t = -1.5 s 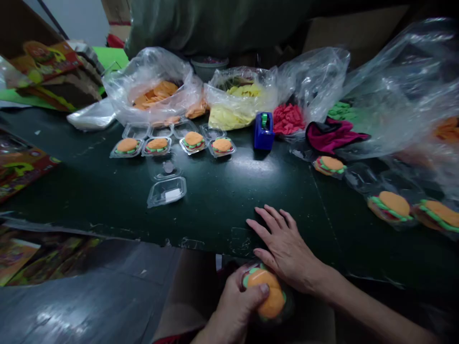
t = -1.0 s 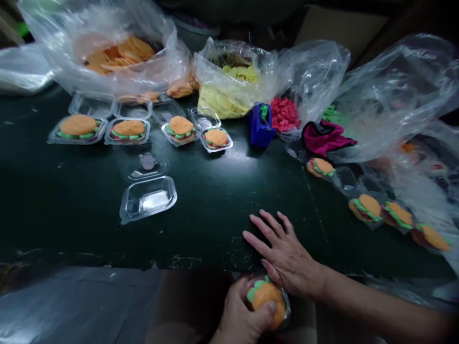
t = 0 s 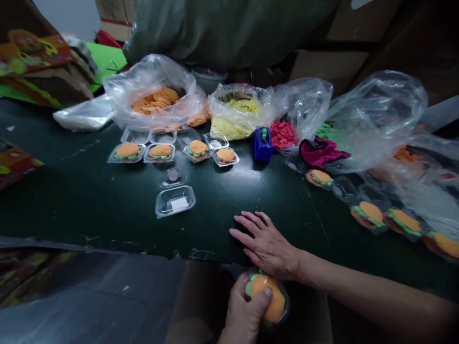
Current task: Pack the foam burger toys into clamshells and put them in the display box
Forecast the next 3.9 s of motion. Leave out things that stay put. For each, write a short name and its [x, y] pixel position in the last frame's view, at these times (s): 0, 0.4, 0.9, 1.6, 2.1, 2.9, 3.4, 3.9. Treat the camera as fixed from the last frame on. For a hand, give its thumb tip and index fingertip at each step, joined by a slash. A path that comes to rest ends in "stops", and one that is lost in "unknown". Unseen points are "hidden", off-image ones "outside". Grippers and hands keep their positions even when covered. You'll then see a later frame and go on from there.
foam burger in clear clamshell: [268, 298] [280, 302] outside outside outside outside [258, 324] [264, 221]
left hand: [268, 289]/[264, 275] [284, 303]/[284, 283] outside/[255, 319] outside outside outside [237, 284]/[231, 269] [245, 203]/[242, 202]
right hand: [246, 248]/[230, 233] [237, 223]/[224, 209] outside/[268, 331] outside outside outside [278, 292]/[268, 282] [270, 204]/[264, 206]

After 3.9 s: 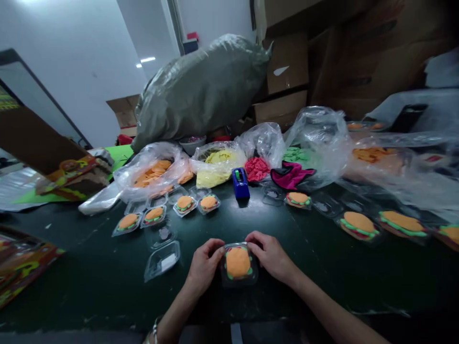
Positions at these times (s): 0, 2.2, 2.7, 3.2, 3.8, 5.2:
white label backing sheet: [456, 200] [456, 200] [456, 200] [456, 200] outside outside
left hand: [224, 248]/[225, 246] outside [259, 201]/[262, 198] [338, 217]/[341, 221] outside outside

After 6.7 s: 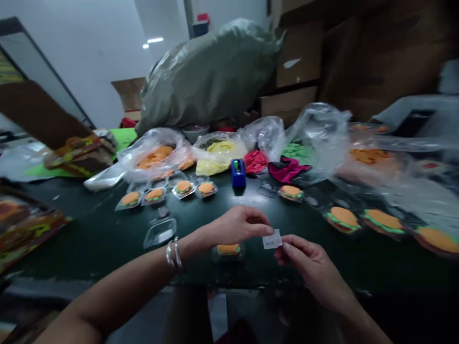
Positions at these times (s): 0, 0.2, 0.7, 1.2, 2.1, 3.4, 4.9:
foam burger in clear clamshell: [228, 249] [228, 249] [228, 249] [229, 242] [226, 244] [231, 243] [236, 245]
small white barcode label: [272, 239] [243, 226] [228, 235] [224, 213] [214, 223] [234, 242] hidden
left hand: [272, 232]/[273, 233] [243, 221]/[241, 223] [225, 231]/[226, 235] [223, 236]/[220, 216] [201, 225]/[213, 220] [233, 238]/[231, 243] [224, 244]/[227, 231]
right hand: [282, 242]/[273, 244] [253, 233]/[249, 237] [238, 235]/[238, 230] [242, 260]/[245, 241] [231, 263]/[229, 239] [245, 260]/[234, 247] [255, 270]/[253, 234]

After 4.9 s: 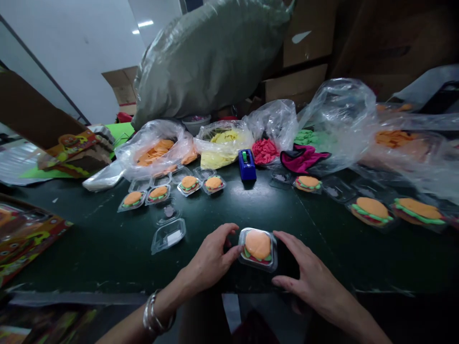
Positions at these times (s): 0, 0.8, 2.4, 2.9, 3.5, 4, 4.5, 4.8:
foam burger in clear clamshell: [257, 247] [257, 238] [248, 233] [251, 227] stops
sheet of round stickers: hidden hidden hidden outside outside [440, 170] [430, 171] [427, 172]
left hand: [242, 247]/[242, 231] [251, 219]/[257, 241] [242, 232]/[242, 215] unknown
right hand: [277, 273]/[272, 233] [267, 244]/[263, 224] [268, 259]/[265, 237] [339, 224]/[313, 199] outside outside [440, 174]/[440, 175] [439, 173]/[439, 173]

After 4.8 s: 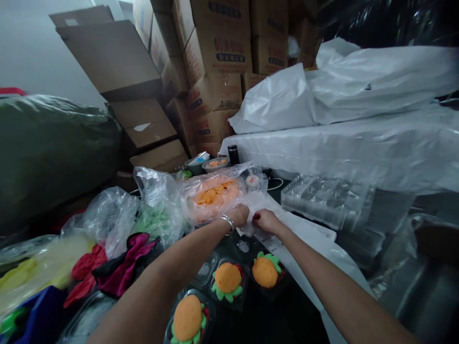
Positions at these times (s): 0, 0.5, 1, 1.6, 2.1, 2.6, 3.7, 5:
right hand: [249, 221]/[251, 220] [249, 222]/[251, 220] [250, 222]/[252, 221] [241, 225]/[240, 221] unknown

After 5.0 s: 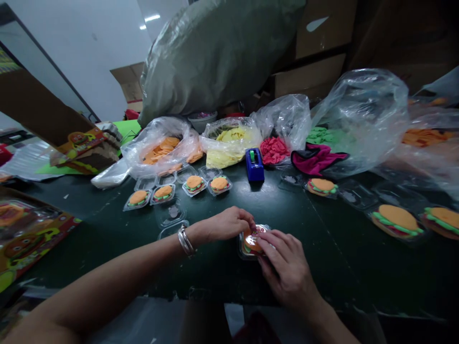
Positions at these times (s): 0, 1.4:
foam burger in clear clamshell: [254, 242] [255, 252]
small round printed sticker: [256, 234] [257, 247]
left hand: [246, 230]/[256, 237] [262, 250]/[259, 227]
right hand: [265, 255]/[257, 242] [266, 260]/[271, 233]

